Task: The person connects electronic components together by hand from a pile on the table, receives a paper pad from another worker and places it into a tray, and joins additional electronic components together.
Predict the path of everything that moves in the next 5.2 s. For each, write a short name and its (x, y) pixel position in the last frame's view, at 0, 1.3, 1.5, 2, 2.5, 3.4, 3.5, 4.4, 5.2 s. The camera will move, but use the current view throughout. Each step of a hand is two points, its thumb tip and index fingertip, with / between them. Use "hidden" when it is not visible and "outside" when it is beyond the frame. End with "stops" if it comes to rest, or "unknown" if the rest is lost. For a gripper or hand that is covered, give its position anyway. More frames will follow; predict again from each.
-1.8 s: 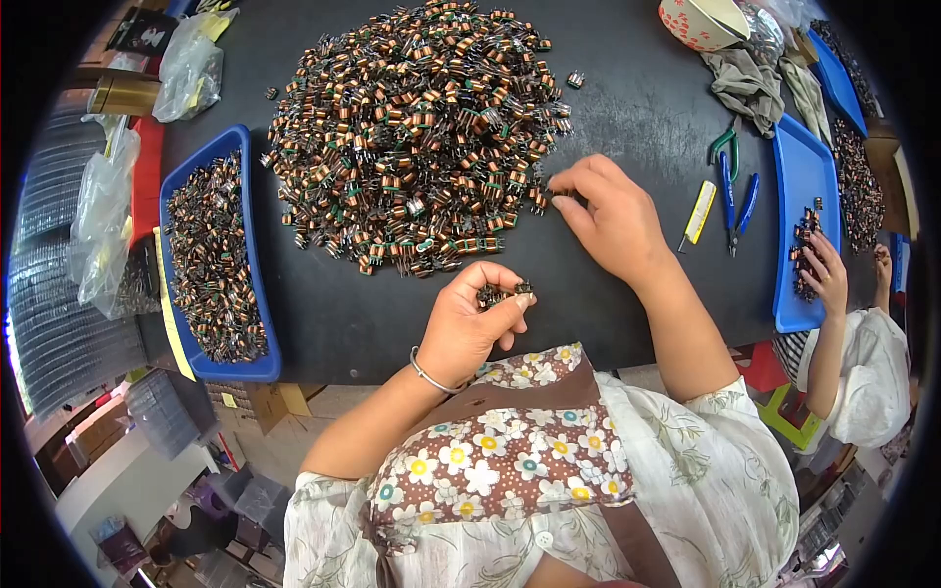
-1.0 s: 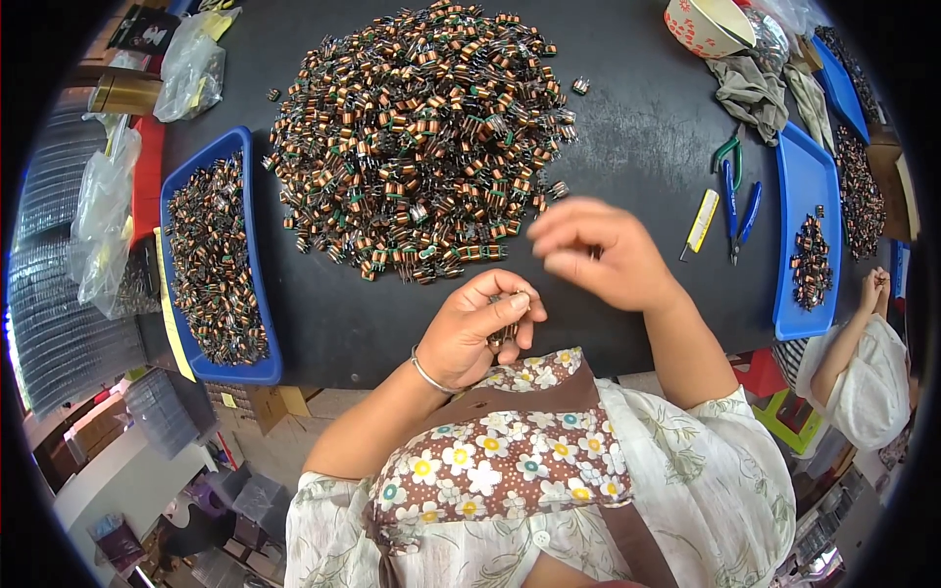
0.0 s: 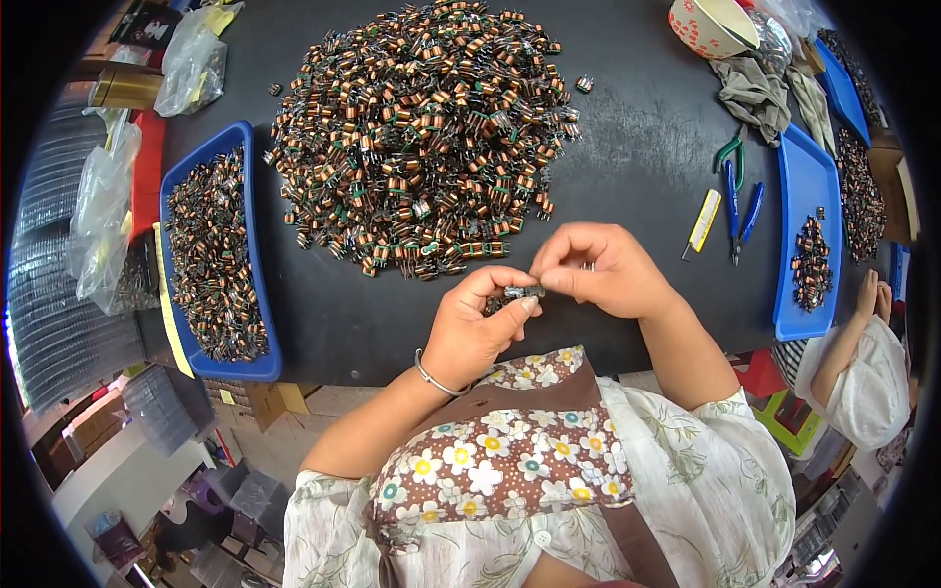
bunch of copper coil components: (512, 297) (507, 294) (505, 293) (508, 297) (503, 292) (483, 320) (484, 320) (519, 244) (541, 243)
small copper coil component: hidden hidden hidden hidden hidden hidden hidden (558, 179) (577, 173)
left hand: (529, 301)/(530, 281) (522, 297)/(517, 282) (521, 296)/(515, 283) (529, 302)/(523, 289) (523, 298)/(516, 287) (501, 282)/(510, 298) (499, 282)/(512, 293) (535, 244)/(534, 235) (559, 246)/(560, 235)
right hand: (551, 287)/(546, 272) (549, 208)/(548, 190) (549, 257)/(548, 239) (557, 239)/(548, 221) (558, 215)/(548, 196) (529, 193)/(524, 176) (528, 192)/(525, 176) (556, 219)/(550, 209) (589, 183)/(589, 165)

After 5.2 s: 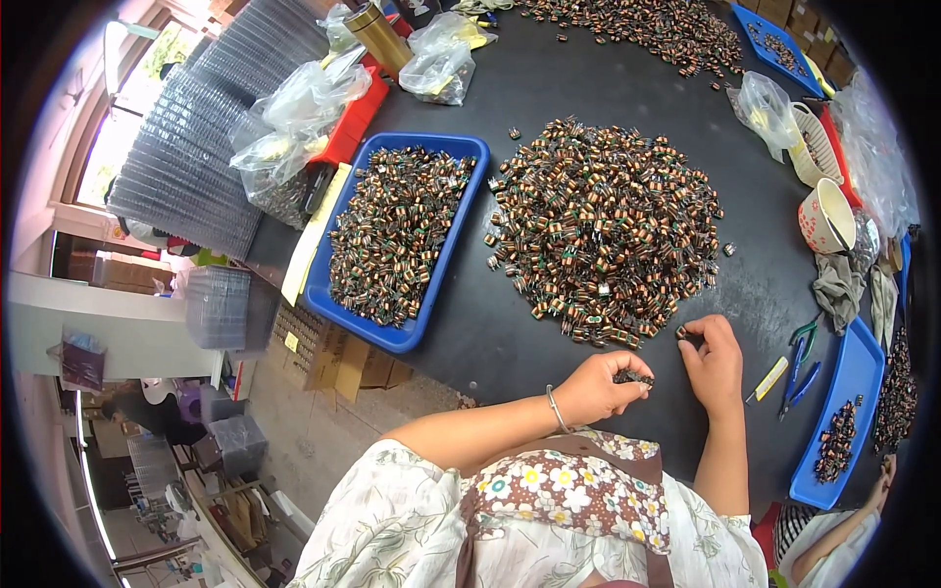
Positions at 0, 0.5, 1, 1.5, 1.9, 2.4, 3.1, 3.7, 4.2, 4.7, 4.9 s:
bunch of copper coil components: (632, 378) (618, 385) (618, 388) (616, 377) (613, 378) (454, 280) hidden hidden hidden hidden hidden
row of copper coil components: hidden hidden hidden hidden hidden hidden hidden hidden (636, 392) (630, 383) (631, 373)
small copper coil component: (684, 334) (675, 340) (673, 341) (641, 382) (635, 383) hidden hidden hidden hidden hidden hidden
left hand: (646, 386)/(649, 379) (632, 396)/(635, 387) (631, 398)/(633, 392) (629, 383)/(625, 378) (627, 387)/(626, 381) (465, 265)/(463, 261) (459, 283)/(462, 259) (635, 383)/(643, 370) (632, 393)/(646, 385) (629, 386)/(636, 378) (630, 379)/(637, 370)
right hand: (688, 346)/(695, 331) (674, 350)/(681, 338) (679, 351)/(687, 338) (646, 392)/(643, 376) (633, 392)/(636, 378) (650, 356)/(651, 350) (641, 349)/(649, 339) (640, 393)/(639, 372) (682, 341)/(693, 308) (671, 343)/(680, 323) (680, 352)/(687, 343)

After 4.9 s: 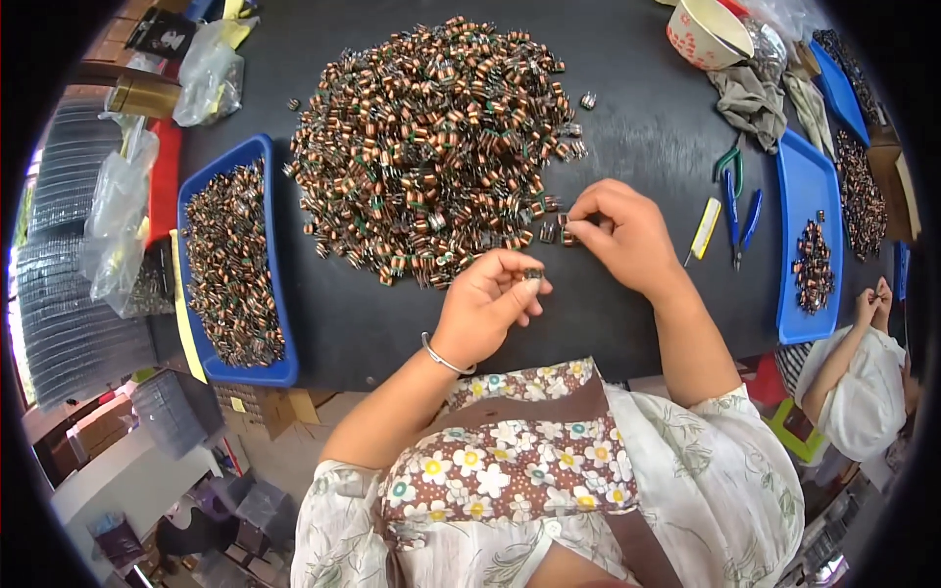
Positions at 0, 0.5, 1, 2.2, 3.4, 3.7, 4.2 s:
row of copper coil components: (531, 275) (526, 289) (533, 283) (536, 305) (524, 302) (527, 309) (534, 327)
left hand: (533, 282)/(537, 268) (538, 294)/(533, 278) (538, 290)/(535, 278) (543, 314)/(549, 296) (529, 305)/(526, 293) (537, 314)/(536, 304) (543, 331)/(544, 319)
right hand: (576, 228)/(580, 216) (545, 292)/(550, 286) (593, 250)/(588, 226) (573, 259)/(561, 233) (550, 300)/(541, 278) (562, 155)/(563, 152) (506, 65)/(507, 58)

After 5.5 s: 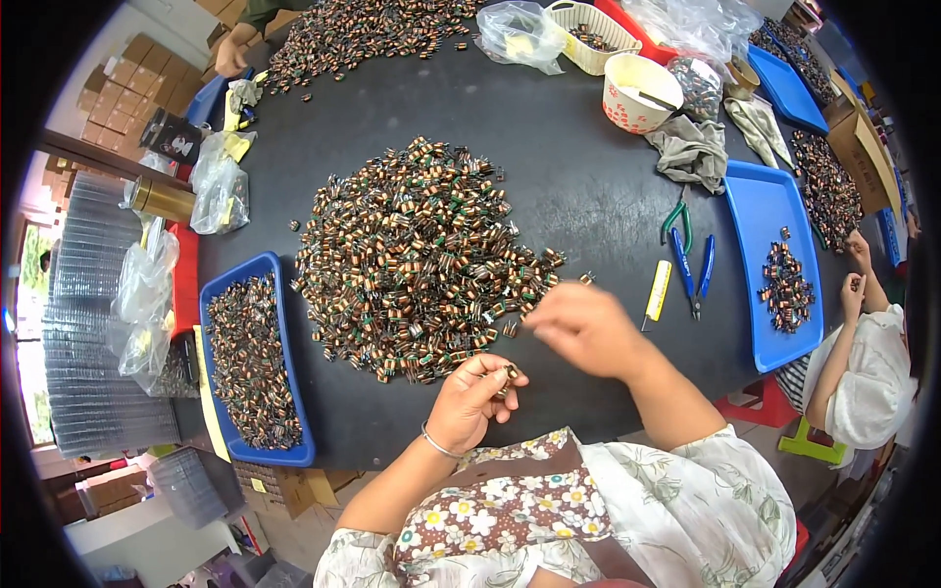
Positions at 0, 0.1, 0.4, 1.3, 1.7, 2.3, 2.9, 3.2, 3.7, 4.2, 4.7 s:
row of copper coil components: (506, 381) (506, 383) (507, 394) (502, 380) (509, 367) (506, 369) (503, 369) (506, 369) (485, 377) (510, 403) (494, 425)
left hand: (501, 369)/(507, 367) (501, 370)/(507, 369) (504, 378)/(510, 378) (507, 382)/(510, 371) (518, 368)/(518, 363) (520, 365)/(520, 358) (518, 370)/(519, 363) (516, 371)/(518, 365) (498, 380)/(501, 371) (507, 401)/(519, 397) (508, 395)/(512, 420)
right hand: (547, 325)/(538, 316) (566, 297)/(559, 286) (537, 316)/(521, 292) (527, 340)/(523, 325) (536, 362)/(528, 351) (533, 362)/(529, 351) (531, 369)/(519, 355) (528, 371)/(519, 357) (510, 384)/(500, 369) (552, 327)/(550, 312) (560, 336)/(553, 323)

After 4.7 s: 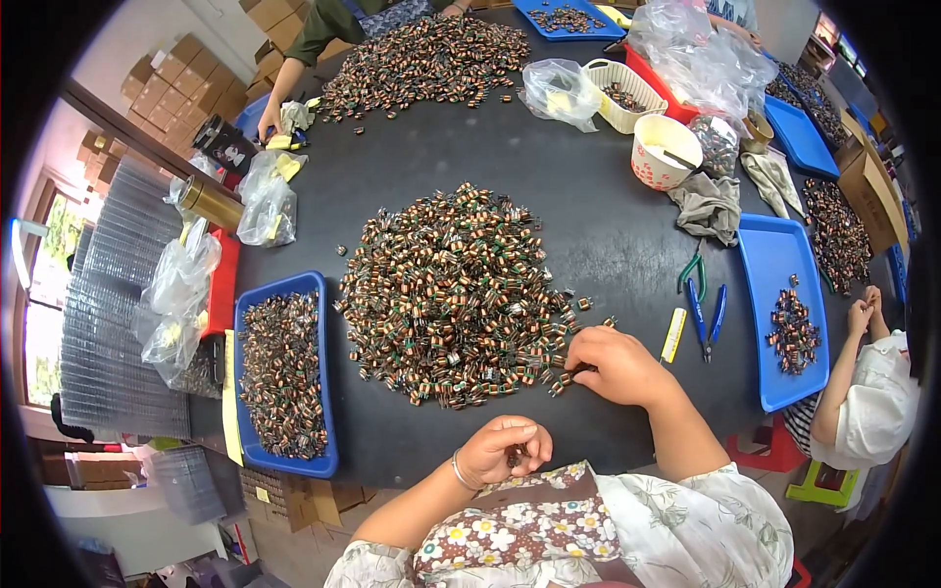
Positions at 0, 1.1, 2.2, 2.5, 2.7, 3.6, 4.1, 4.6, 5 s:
row of copper coil components: (515, 454) (532, 441) (533, 426) stops
left hand: (530, 428)/(532, 450) (542, 426)/(551, 423) (543, 429)/(549, 423) (542, 427)/(545, 423) (537, 421)/(539, 417) stops
right hand: (581, 376)/(576, 364) (564, 417)/(549, 404) (602, 348)/(610, 335) (593, 356)/(597, 344) (578, 391)/(571, 382) (550, 429)/(542, 416) (595, 369)/(591, 353) (591, 373)/(589, 362) (580, 396)/(575, 387)

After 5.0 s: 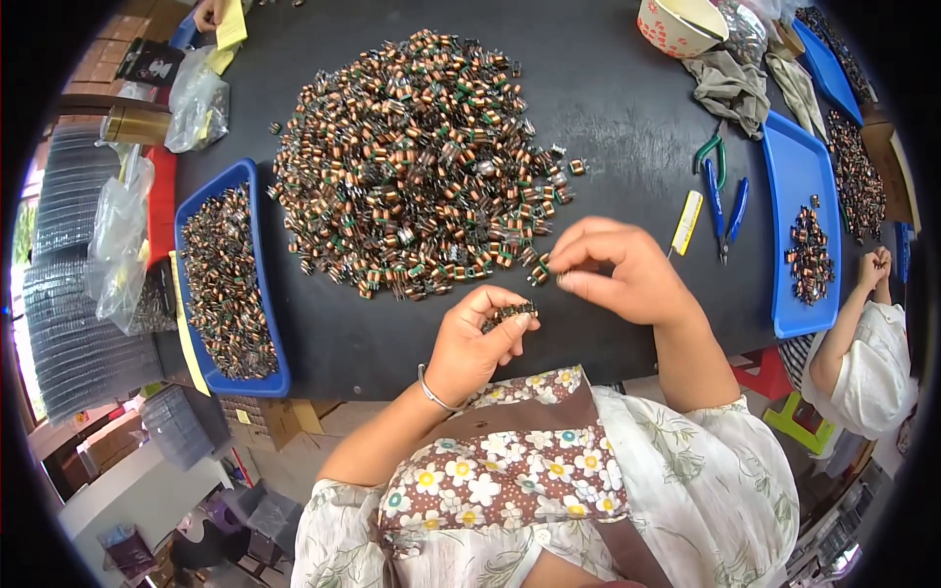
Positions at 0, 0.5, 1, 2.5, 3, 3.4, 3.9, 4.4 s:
row of copper coil components: (509, 313) (503, 312) (504, 312) (546, 329) (547, 326) (558, 333) stops
left hand: (523, 314)/(519, 305) (525, 317)/(523, 294) (524, 312)/(520, 307) (567, 341)/(579, 345) (566, 328)/(570, 346) (568, 335)/(581, 350) (567, 344)/(587, 348) (567, 343)/(585, 351)
right hand: (571, 283)/(565, 271) (531, 302)/(532, 296) (588, 275)/(590, 255) (573, 333)/(550, 323) (573, 325)/(553, 316) (572, 307)/(552, 301) stops

